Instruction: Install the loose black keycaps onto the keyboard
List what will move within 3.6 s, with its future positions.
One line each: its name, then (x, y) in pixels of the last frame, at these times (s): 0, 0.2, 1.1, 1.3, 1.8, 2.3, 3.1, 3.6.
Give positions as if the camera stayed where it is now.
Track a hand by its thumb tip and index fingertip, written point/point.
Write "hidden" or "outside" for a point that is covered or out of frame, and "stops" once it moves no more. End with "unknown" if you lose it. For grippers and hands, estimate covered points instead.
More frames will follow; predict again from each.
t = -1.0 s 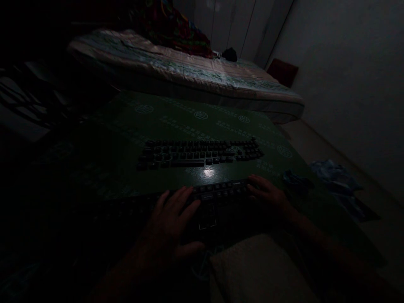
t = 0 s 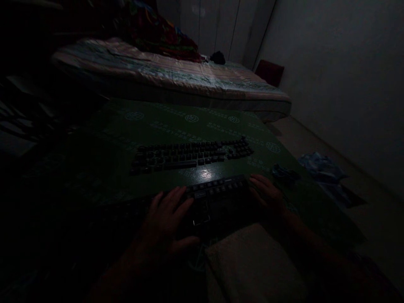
left hand: (190, 233)/(192, 202) (190, 231)/(192, 200) (195, 227)/(195, 198) (195, 228)/(195, 198) (194, 229)/(195, 200) (195, 230)/(194, 200) (193, 231)/(193, 202) (192, 232)/(192, 204)
right hand: (252, 190)/(247, 180) (258, 203)/(251, 196) (218, 251)/(215, 253) (219, 249)/(215, 252) (220, 249)/(215, 250) (220, 249)/(215, 250) (220, 250)/(214, 249) (220, 253)/(212, 249)

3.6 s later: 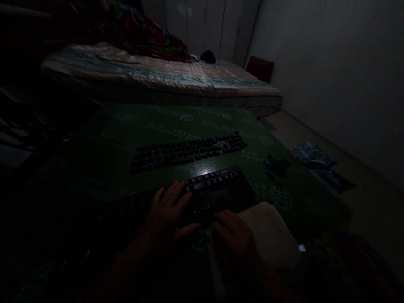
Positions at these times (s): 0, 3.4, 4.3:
left hand: (193, 221)/(191, 195) (189, 237)/(194, 231) (196, 235)/(194, 227)
right hand: (218, 233)/(211, 231) (197, 240)/(192, 235) (192, 256)/(194, 243)

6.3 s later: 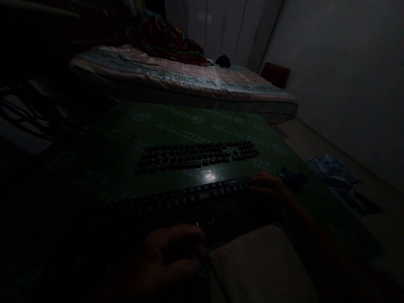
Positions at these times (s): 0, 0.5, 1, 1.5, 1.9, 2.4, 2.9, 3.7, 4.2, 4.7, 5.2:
left hand: (196, 266)/(201, 243) (197, 266)/(202, 242) (198, 269)/(203, 244) (196, 277)/(203, 252) (197, 277)/(202, 247) (196, 278)/(204, 251) (195, 277)/(201, 248) (194, 279)/(201, 247) (192, 282)/(198, 248) stops

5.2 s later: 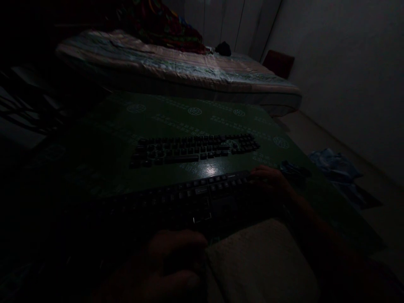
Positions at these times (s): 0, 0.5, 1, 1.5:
left hand: (185, 277)/(195, 244) (186, 279)/(197, 245) (189, 277)/(198, 245) (184, 251)/(185, 232)

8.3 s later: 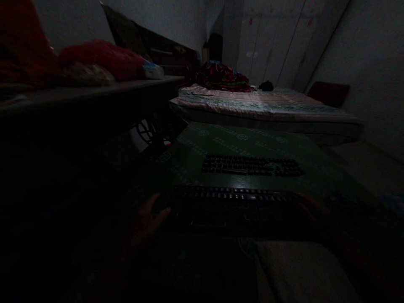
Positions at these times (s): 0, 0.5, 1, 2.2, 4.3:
black keyboard base: (237, 213) (239, 215) (249, 214) (250, 201) (259, 205)
left hand: (166, 206)/(162, 195) (174, 215)/(172, 200) (190, 218)/(184, 200) (202, 214)/(209, 194) (182, 184)/(185, 181)

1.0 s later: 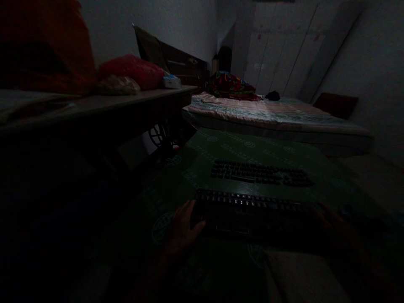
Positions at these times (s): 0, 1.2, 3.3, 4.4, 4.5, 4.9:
black keyboard base: (258, 221) (260, 207) (269, 212) stops
small black keycap: hidden hidden (195, 183) (204, 225) stops
left hand: (201, 221)/(195, 203) (213, 218)/(220, 198) (194, 186)/(196, 184) (204, 233)/(203, 222) stops
right hand: (314, 211)/(311, 205) (305, 186)/(307, 180) (198, 253)/(193, 238) (210, 232)/(203, 229) (211, 232)/(204, 228) (211, 229)/(206, 232)

